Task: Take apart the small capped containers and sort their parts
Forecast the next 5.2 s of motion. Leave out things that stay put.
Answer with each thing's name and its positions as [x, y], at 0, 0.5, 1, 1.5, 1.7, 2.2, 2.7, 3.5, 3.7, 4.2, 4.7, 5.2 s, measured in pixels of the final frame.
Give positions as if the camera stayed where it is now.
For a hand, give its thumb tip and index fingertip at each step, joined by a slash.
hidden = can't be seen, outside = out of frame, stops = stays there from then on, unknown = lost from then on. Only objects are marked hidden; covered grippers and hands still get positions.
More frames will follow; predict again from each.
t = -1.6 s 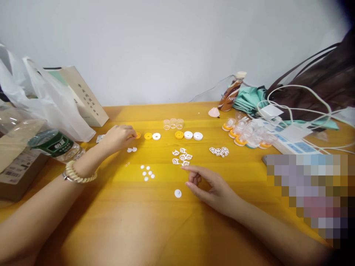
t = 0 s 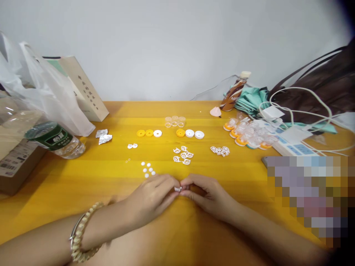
small white gear wheel: [178, 189] [124, 137] [127, 144] [133, 142] stops
clear plastic cap: hidden hidden [262, 139] [265, 137] [262, 136] [184, 190] [187, 199] [189, 201] [188, 199] [188, 199] [188, 199] [211, 148]
left hand: [176, 193]/[179, 191] [124, 138]/[125, 139] [127, 145]/[126, 146] [130, 141]/[133, 141] [130, 134]/[133, 133] [191, 213]/[190, 198] [193, 218]/[195, 213] [190, 218]/[190, 212] [190, 218]/[188, 212] [189, 217]/[190, 210] [190, 217]/[190, 210] [191, 219]/[189, 207]
right hand: [183, 192]/[180, 190] [253, 134]/[257, 129] [256, 140]/[256, 136] [257, 137]/[272, 131] [250, 137]/[268, 129] [189, 197]/[187, 176] [181, 211]/[187, 198] [186, 211]/[185, 185] [185, 212]/[184, 188] [185, 212]/[185, 189] [184, 214]/[184, 191] [211, 148]/[218, 142]

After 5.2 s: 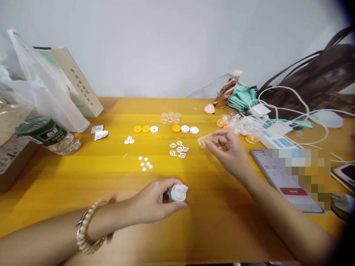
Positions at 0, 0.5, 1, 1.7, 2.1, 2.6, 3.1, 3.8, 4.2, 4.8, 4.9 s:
clear plastic cap: [205, 141] [188, 115] [186, 118] stops
teal round base: [173, 194] [173, 194] [175, 192] [173, 193] [168, 201] [177, 206] hidden hidden hidden hidden hidden
white patterned cutout piece: [181, 191] [181, 192] [177, 179] [186, 184] [214, 164] [191, 168] [188, 177] [179, 173] [177, 171] [177, 174] [175, 173]
left hand: [188, 205]/[185, 195] [186, 206]/[186, 195] [185, 195]/[183, 186] [190, 198]/[190, 193] [183, 211]/[185, 198] [183, 218]/[189, 197] [183, 181]/[190, 170] [181, 181]/[179, 172] [180, 181]/[177, 173] [171, 178]/[178, 173] [172, 177]/[178, 172]
right hand: [206, 141]/[212, 135] [187, 119]/[189, 114] [188, 140]/[187, 144] [181, 187]/[183, 187] [211, 160]/[208, 162] [188, 172]/[190, 164] [189, 181]/[190, 168] [181, 178]/[183, 180] [181, 177]/[181, 178] [177, 175]/[172, 177] [176, 174]/[171, 175]

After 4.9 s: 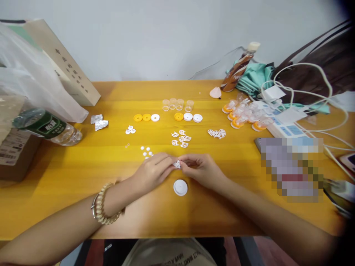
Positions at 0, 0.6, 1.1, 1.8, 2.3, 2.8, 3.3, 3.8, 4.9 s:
white patterned cutout piece: [177, 164] [180, 162] [182, 163] [184, 163] [181, 165] [193, 149] [185, 134] [181, 134] hidden
left hand: [175, 167]/[180, 162] [176, 158]/[178, 155] [177, 158]/[180, 158] [180, 167]/[186, 155] [180, 170]/[186, 164] [175, 167]/[182, 161] [172, 164]/[179, 149] [175, 162]/[173, 160] [176, 164]/[170, 174]
right hand: [179, 164]/[174, 165] [182, 167]/[177, 161] [182, 165]/[178, 164] [182, 161]/[184, 161] [181, 160]/[184, 163] [190, 147]/[191, 149] [185, 134]/[185, 134] [180, 142]/[180, 146] [183, 164]/[186, 169]

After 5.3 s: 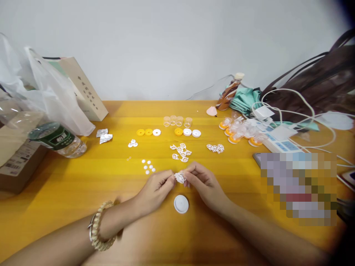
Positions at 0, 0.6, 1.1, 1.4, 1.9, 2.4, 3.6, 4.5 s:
white patterned cutout piece: [180, 177] [180, 177] [179, 179] [180, 178] [181, 157] [182, 157] hidden hidden
white patterned centre piece: hidden [175, 175] [177, 178] [174, 173] [175, 175] [177, 177] [223, 148] [226, 150]
left hand: [176, 175]/[173, 188] [172, 175]/[168, 190] [172, 179]/[168, 194] [170, 175]/[165, 190] [171, 178]/[169, 191] [172, 179]/[170, 192] [183, 194]/[180, 194] [186, 212]/[178, 199]
right hand: [184, 171]/[185, 179] [179, 182]/[177, 178] [183, 182]/[183, 185] [185, 181]/[183, 184] [182, 156]/[179, 157] [177, 183]/[174, 174] [220, 142]/[225, 148] [188, 211]/[180, 200]

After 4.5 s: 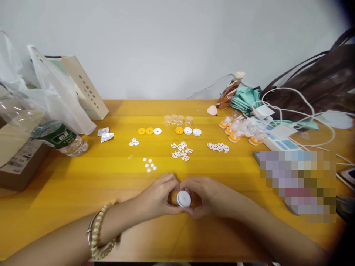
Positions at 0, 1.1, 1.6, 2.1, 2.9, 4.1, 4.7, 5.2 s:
teal round base: [181, 200] [185, 195] [182, 193] [182, 193] [181, 185] stops
white round cover disc: [184, 198] [205, 132] stops
tiny white gear: hidden hidden [182, 189] [182, 189] [178, 183] [147, 163] hidden hidden
tiny white gear: hidden [185, 199] [183, 196] [183, 196] [181, 188] [183, 186] [182, 185] [170, 178]
left hand: [187, 209]/[179, 197] [175, 198]/[179, 167] unknown
right hand: [189, 208]/[181, 198] [205, 138]/[205, 135] unknown

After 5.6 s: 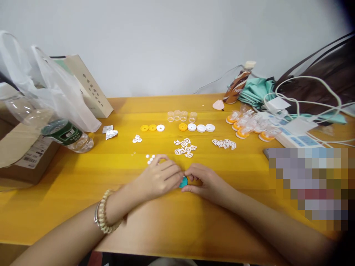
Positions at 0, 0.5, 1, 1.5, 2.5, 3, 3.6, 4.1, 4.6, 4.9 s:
tiny white gear: [163, 169] [152, 161] [150, 163] [149, 162] hidden hidden hidden hidden hidden hidden
left hand: [179, 178]/[180, 176] [153, 162]/[152, 161] [150, 167]/[149, 164] [150, 164]/[150, 161] [155, 166]/[153, 164] [162, 166]/[160, 165] [182, 178]/[186, 177] [182, 179]/[188, 179] [181, 178]/[186, 177] [175, 168]/[176, 167]
right hand: [182, 188]/[186, 182] [185, 183]/[184, 178] stops

